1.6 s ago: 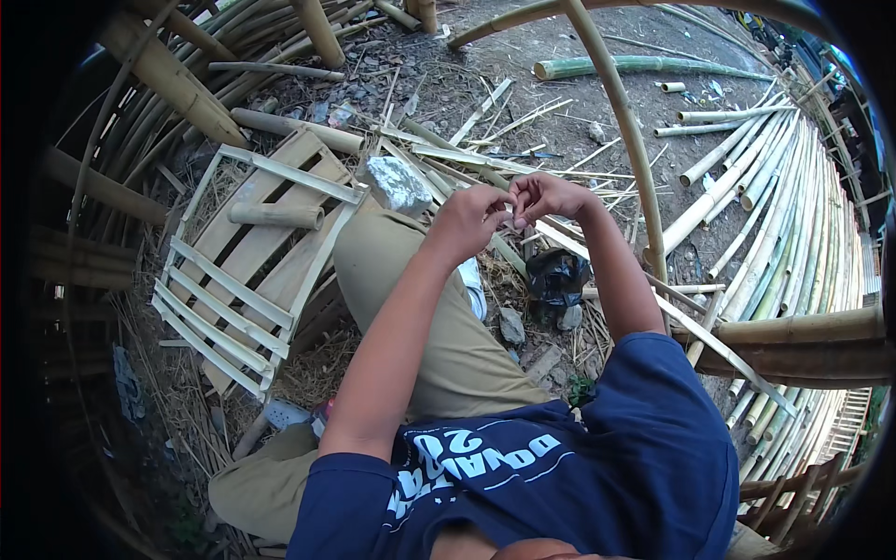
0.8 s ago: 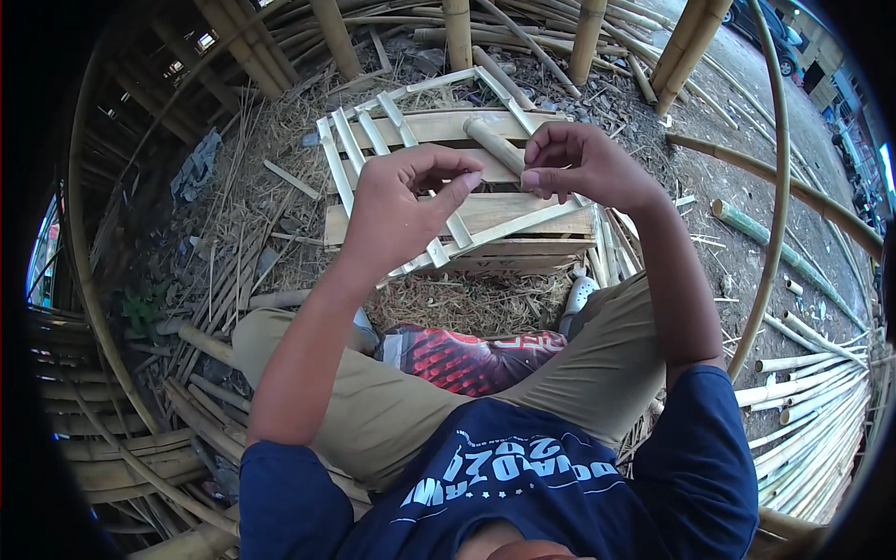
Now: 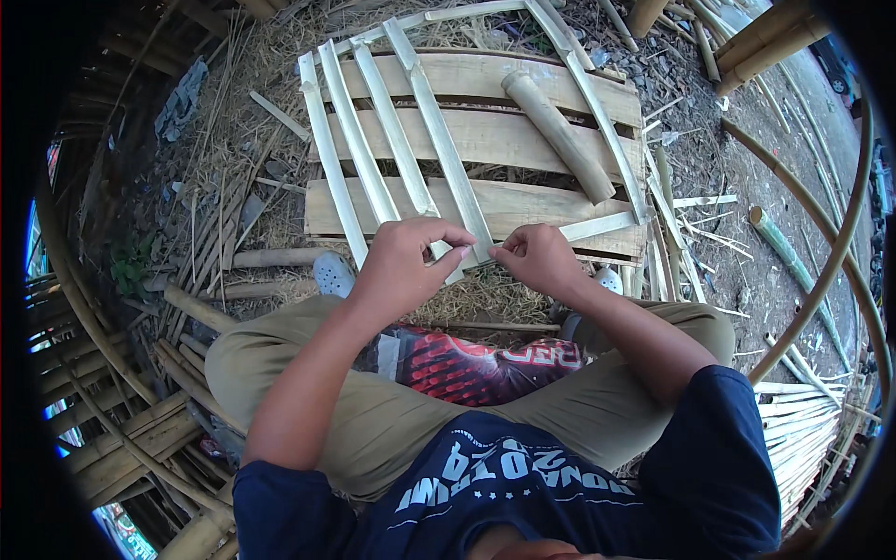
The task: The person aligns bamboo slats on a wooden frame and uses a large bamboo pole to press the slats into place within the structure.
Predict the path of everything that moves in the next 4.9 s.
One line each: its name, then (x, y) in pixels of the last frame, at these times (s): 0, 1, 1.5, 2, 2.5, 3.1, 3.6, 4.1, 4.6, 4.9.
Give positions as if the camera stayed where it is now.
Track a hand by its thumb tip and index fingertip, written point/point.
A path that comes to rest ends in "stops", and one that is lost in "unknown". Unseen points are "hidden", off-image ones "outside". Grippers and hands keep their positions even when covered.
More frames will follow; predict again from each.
left hand: (464, 252)/(465, 240) (478, 257)/(486, 245) (482, 255)/(488, 228) (482, 258)/(483, 223) (463, 259)/(477, 224) (468, 264)/(476, 227) (477, 258)/(477, 248) (477, 261)/(477, 253) stops

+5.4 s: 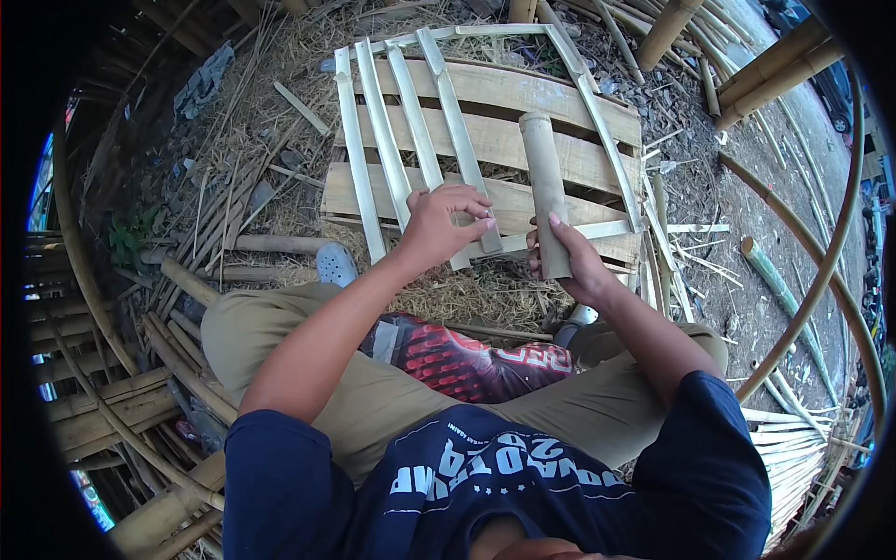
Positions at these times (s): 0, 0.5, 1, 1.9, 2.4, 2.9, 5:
short thick bamboo tube: (546, 193) (550, 212) (557, 219) (565, 219) (557, 221) (566, 219) (570, 219)
left hand: (486, 222)/(483, 218) (494, 262)/(489, 258) (496, 266)/(495, 259) (490, 252)/(497, 235) (485, 245)/(487, 233) (500, 232)/(496, 229) (486, 245)/(484, 237)
right hand: (549, 215)/(534, 226) (531, 274)/(522, 244) (539, 266)/(524, 244) (546, 258)/(532, 244) (540, 257)/(518, 238) (550, 258)/(534, 244) (556, 244)/(535, 242)

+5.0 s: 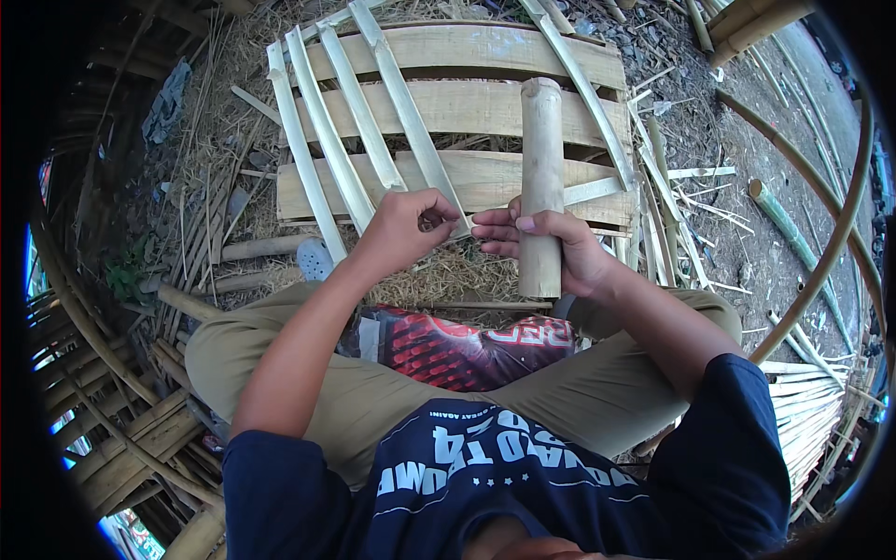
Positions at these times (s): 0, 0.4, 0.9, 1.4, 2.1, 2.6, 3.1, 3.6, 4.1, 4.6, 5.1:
short thick bamboo tube: (542, 186) (484, 182) (460, 212) (457, 214) (453, 225) (453, 220) (446, 228) (503, 154) (518, 203) (515, 218) (516, 214)
left hand: (452, 226)/(450, 218) (455, 225)/(455, 207) (451, 233)/(450, 204) (444, 227)/(445, 200) (448, 230)/(455, 217) (448, 232)/(458, 217) (452, 233)/(470, 201) (457, 225)/(445, 224) (459, 227)/(461, 212) (450, 233)/(469, 208) (455, 233)/(471, 208)
right hand: (524, 222)/(502, 220) (500, 263)/(489, 228) (496, 281)/(479, 240) (496, 281)/(478, 241) (494, 287)/(475, 249) (495, 286)/(473, 239) (495, 286)/(475, 244) (560, 212)/(552, 175) (576, 229)/(564, 194) (572, 238)/(560, 202) (576, 232)/(565, 202)

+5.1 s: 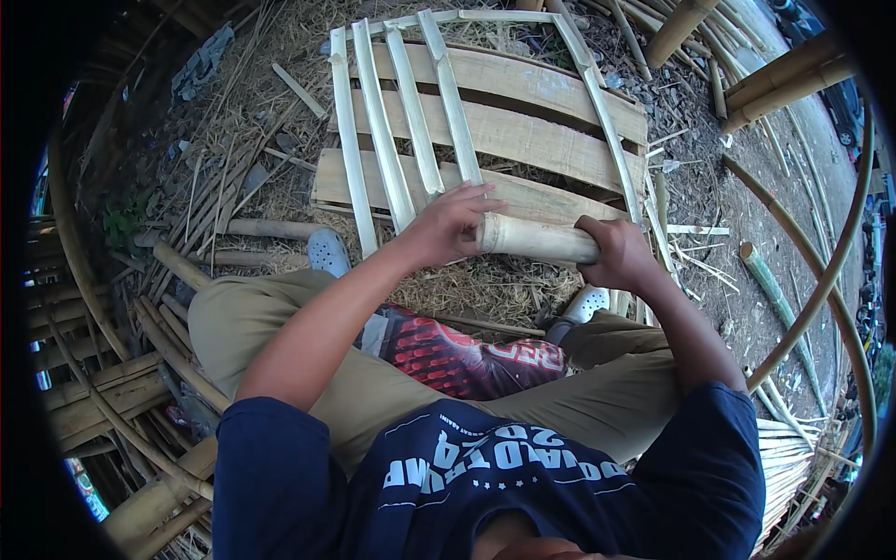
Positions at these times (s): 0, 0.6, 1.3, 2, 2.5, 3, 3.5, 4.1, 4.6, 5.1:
left hand: (478, 247)/(499, 226) (477, 249)/(507, 214) (476, 249)/(505, 212) (476, 243)/(505, 217) (478, 247)/(505, 214) (477, 246)/(505, 214) (478, 244)/(505, 207) (479, 243)/(506, 217) (479, 241)/(484, 225) (481, 241)/(497, 216)

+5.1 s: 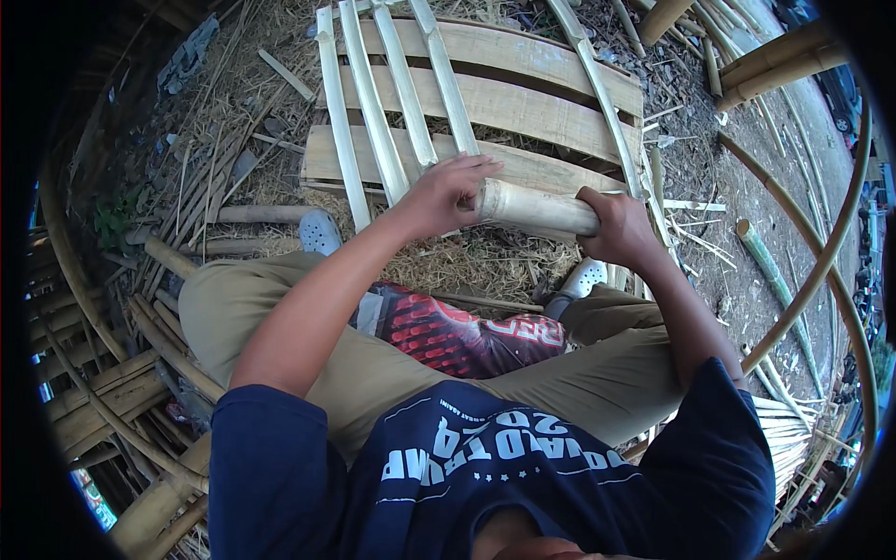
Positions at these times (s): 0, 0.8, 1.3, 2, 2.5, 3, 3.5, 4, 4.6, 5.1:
left hand: (475, 214)/(490, 188) (471, 215)/(502, 178) (476, 216)/(504, 175) (477, 213)/(494, 187) (475, 215)/(495, 191) stops

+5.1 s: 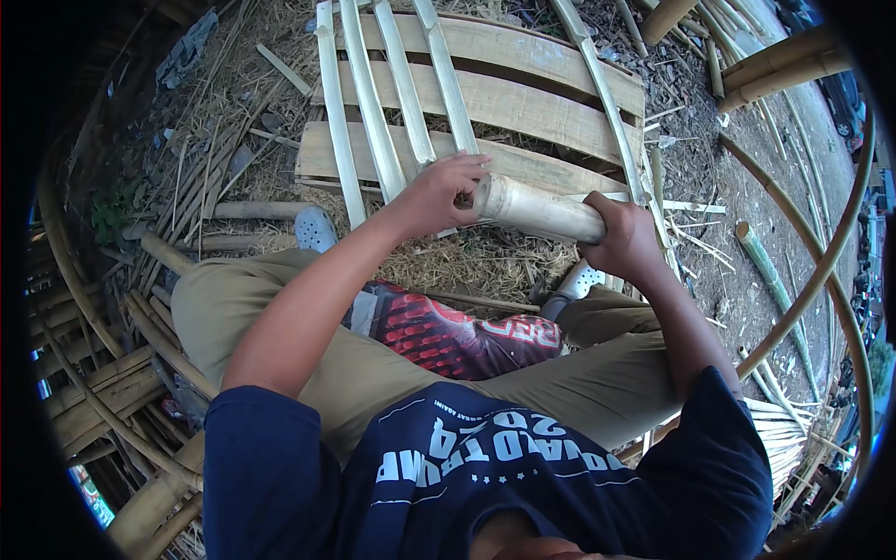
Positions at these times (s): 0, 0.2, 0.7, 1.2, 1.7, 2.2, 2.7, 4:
short thick bamboo tube: (540, 210) (537, 215) (539, 209) (538, 211) (539, 214) (536, 214) (537, 214) (563, 185)
left hand: (474, 215)/(493, 192) (471, 215)/(491, 192) (472, 215)/(491, 188) (479, 210)/(473, 201) (475, 214)/(493, 189) (475, 216)/(495, 187) (475, 215)/(494, 184) (472, 227)/(488, 197)
right hand: (588, 237)/(587, 210) (590, 237)/(588, 210) (590, 239)/(589, 210) (587, 238)/(588, 210) (588, 237)/(587, 213) (588, 239)/(589, 215) (589, 239)/(587, 211) (617, 221)/(612, 193)

